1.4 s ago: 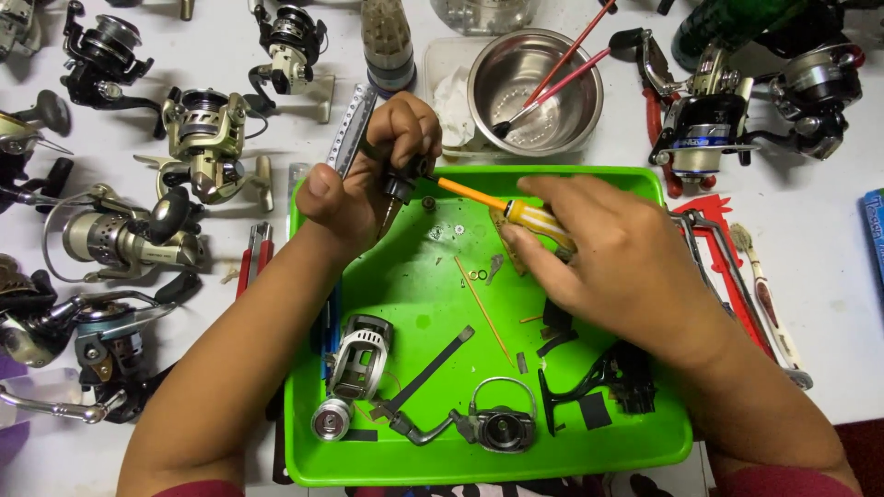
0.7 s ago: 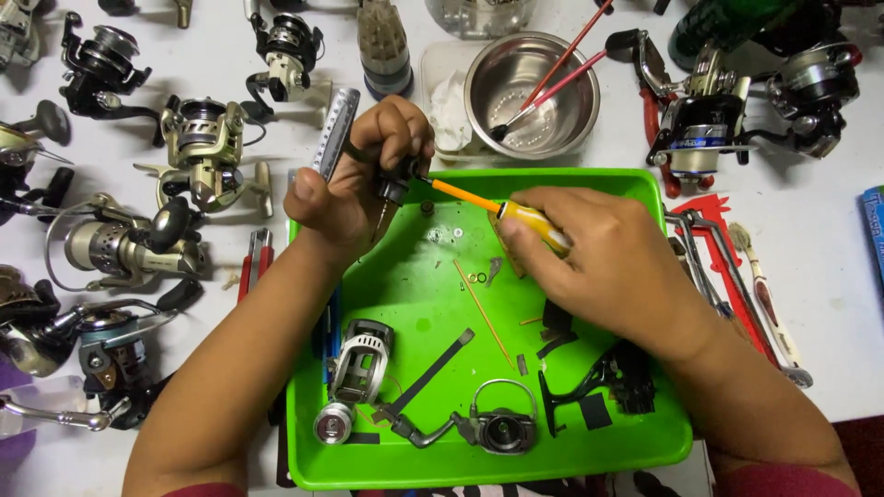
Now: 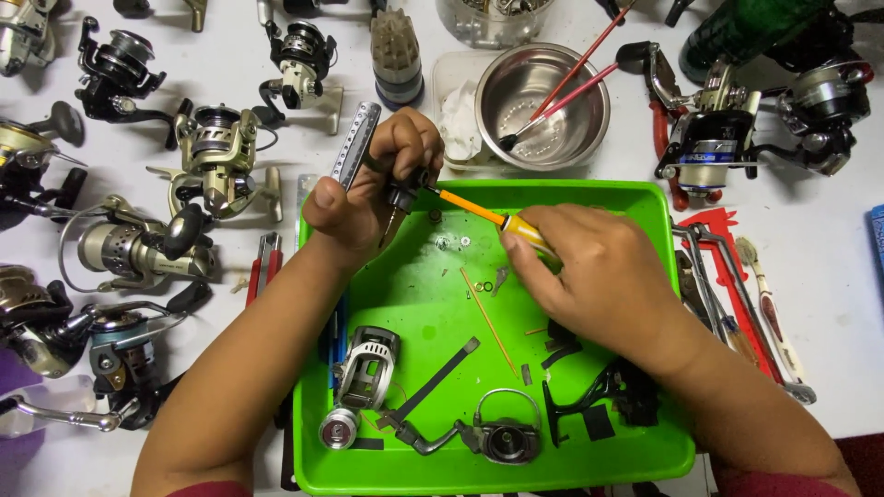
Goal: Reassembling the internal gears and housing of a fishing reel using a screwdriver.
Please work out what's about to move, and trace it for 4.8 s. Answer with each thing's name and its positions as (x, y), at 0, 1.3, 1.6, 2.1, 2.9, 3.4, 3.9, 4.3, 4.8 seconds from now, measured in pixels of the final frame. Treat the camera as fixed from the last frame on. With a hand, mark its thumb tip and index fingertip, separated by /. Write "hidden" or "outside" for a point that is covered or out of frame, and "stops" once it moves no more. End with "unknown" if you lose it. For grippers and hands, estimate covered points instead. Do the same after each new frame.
yellow and orange screwdriver: (511, 224) (507, 222) (517, 223) (514, 223) (516, 224) (526, 225) (525, 224) (526, 224) (530, 230)
right hand: (509, 239)/(522, 231) (513, 228)/(517, 215) (527, 234)/(531, 224) (520, 237)/(536, 241) (529, 252)/(520, 187) (552, 234)/(537, 191) (546, 249)/(537, 180) (550, 249)/(535, 190) (556, 250)/(540, 215)

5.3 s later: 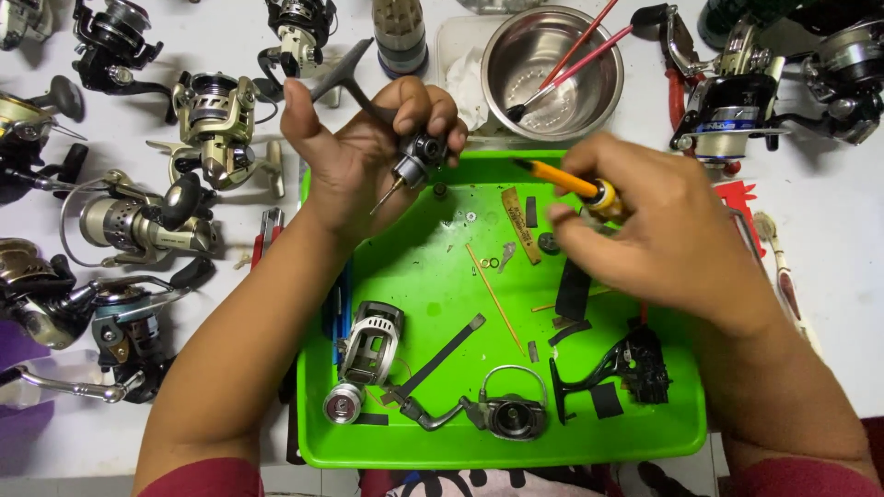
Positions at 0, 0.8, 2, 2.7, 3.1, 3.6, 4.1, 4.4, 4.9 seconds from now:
yellow and orange screwdriver: (583, 189) (461, 194) (629, 143) (528, 180) (528, 180) (538, 182) (539, 196) stops
dark reel body with silver foot: (394, 128) (397, 133) (373, 116) (387, 125) (394, 135) (397, 154) (418, 182) (423, 197) (427, 217)
left hand: (287, 85)/(398, 136) (297, 77)/(405, 134) (256, 72)/(375, 122) (273, 80)/(384, 135) (292, 104)/(397, 148) (338, 158)/(409, 168) (386, 228)/(437, 195) (395, 252)/(432, 205) (399, 273)/(439, 217)
right hand: (558, 214)/(568, 192) (452, 171)/(455, 169) (615, 200)/(607, 127) (551, 212)/(539, 173) (556, 213)/(536, 174) (547, 206)/(536, 163) (544, 210)/(523, 185) (542, 209)/(531, 182) (538, 206)/(531, 186)

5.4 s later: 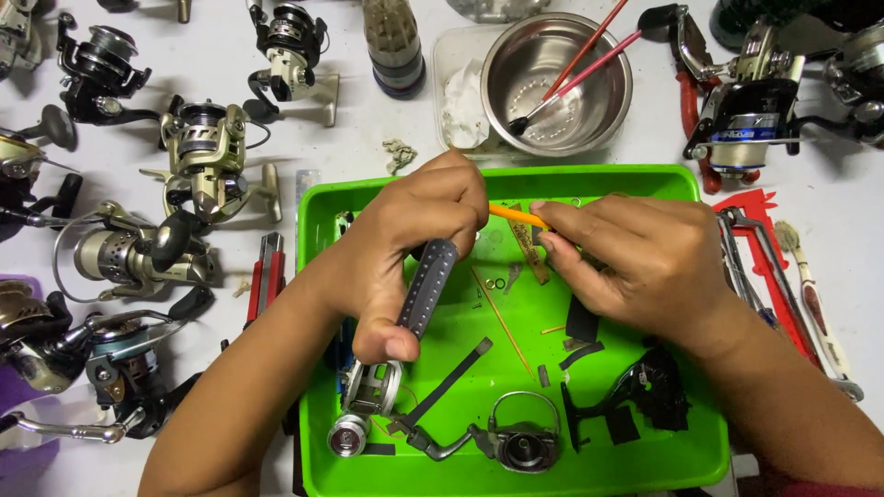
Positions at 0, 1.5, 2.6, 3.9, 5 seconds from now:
yellow and orange screwdriver: (543, 224) (557, 217) (549, 209) (547, 209) (537, 200)
dark reel body with silver foot: (430, 276) (411, 204) (395, 178) stops
left hand: (404, 352)/(438, 265) (351, 229)/(416, 218) (311, 190)/(412, 139) (300, 189)/(395, 116) (315, 197)/(393, 119)
right hand: (541, 231)/(539, 217) (576, 227)/(569, 208) (575, 231)/(572, 207) (570, 231)/(563, 199) (555, 227)/(548, 200)

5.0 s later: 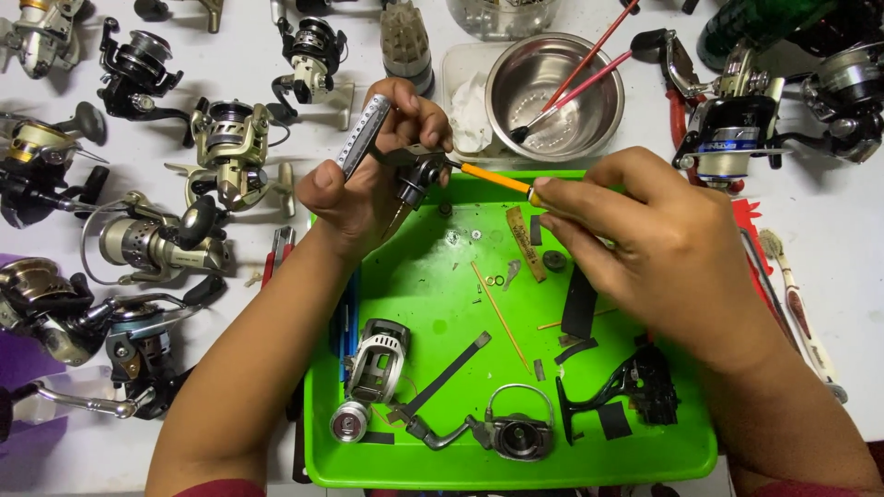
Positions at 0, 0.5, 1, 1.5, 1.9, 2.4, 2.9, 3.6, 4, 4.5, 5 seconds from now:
yellow and orange screwdriver: (533, 191) (537, 189) (540, 187) (544, 186) (564, 181) (540, 224) (534, 219) (546, 189) (537, 195) (532, 192) (542, 202)
dark reel body with silver foot: (402, 162) (403, 161) (399, 161) (397, 160) (389, 157) (392, 208) (399, 208) (401, 184) (398, 183) (396, 187) (404, 191)
left hand: (337, 174)/(407, 113) (341, 173)/(411, 114) (342, 170)/(414, 120) (337, 172)/(411, 120) (301, 167)/(405, 105) (328, 214)/(403, 166) (348, 210)/(410, 165) (352, 201)/(410, 133) (348, 192)/(408, 141) (343, 190)/(405, 140) (354, 201)/(413, 147)
right hand: (550, 216)/(543, 190) (554, 211)/(551, 185) (557, 211)/(553, 177) (556, 214)/(552, 178) (599, 183)/(571, 164) (552, 244)/(543, 215) (556, 238)/(540, 214) (565, 197)/(544, 173) (552, 204)/(543, 183) (539, 211)/(536, 184) (543, 226)/(541, 186)

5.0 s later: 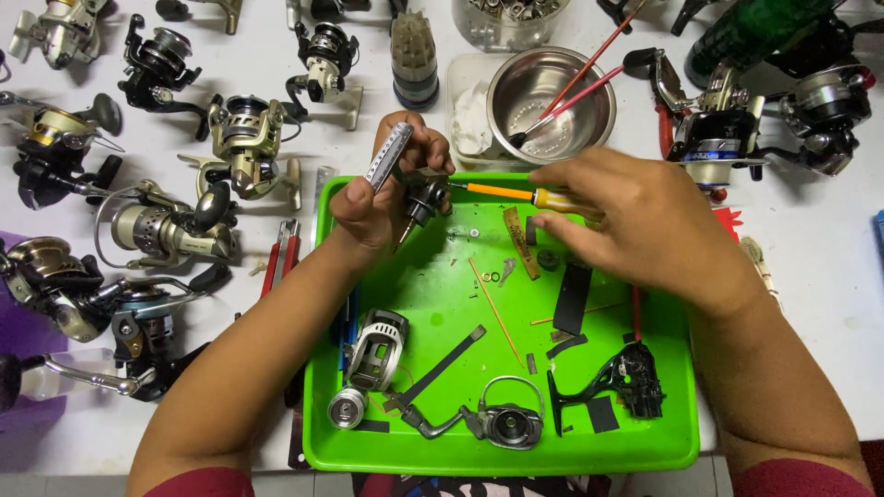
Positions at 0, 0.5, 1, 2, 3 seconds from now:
yellow and orange screwdriver: (539, 197) (566, 185) (479, 168) (496, 171) (496, 176)
dark reel body with silver foot: (412, 181) (413, 180) (415, 194) (442, 233) (445, 228)
left hand: (366, 186)/(421, 142) (364, 184)/(419, 138) (380, 215)/(417, 139) (417, 282)/(448, 177) (420, 276)/(454, 169)
right hand: (540, 220)/(538, 182) (577, 206)/(568, 179) (460, 187)/(469, 197) (468, 189)/(479, 202) (478, 208)/(488, 206)

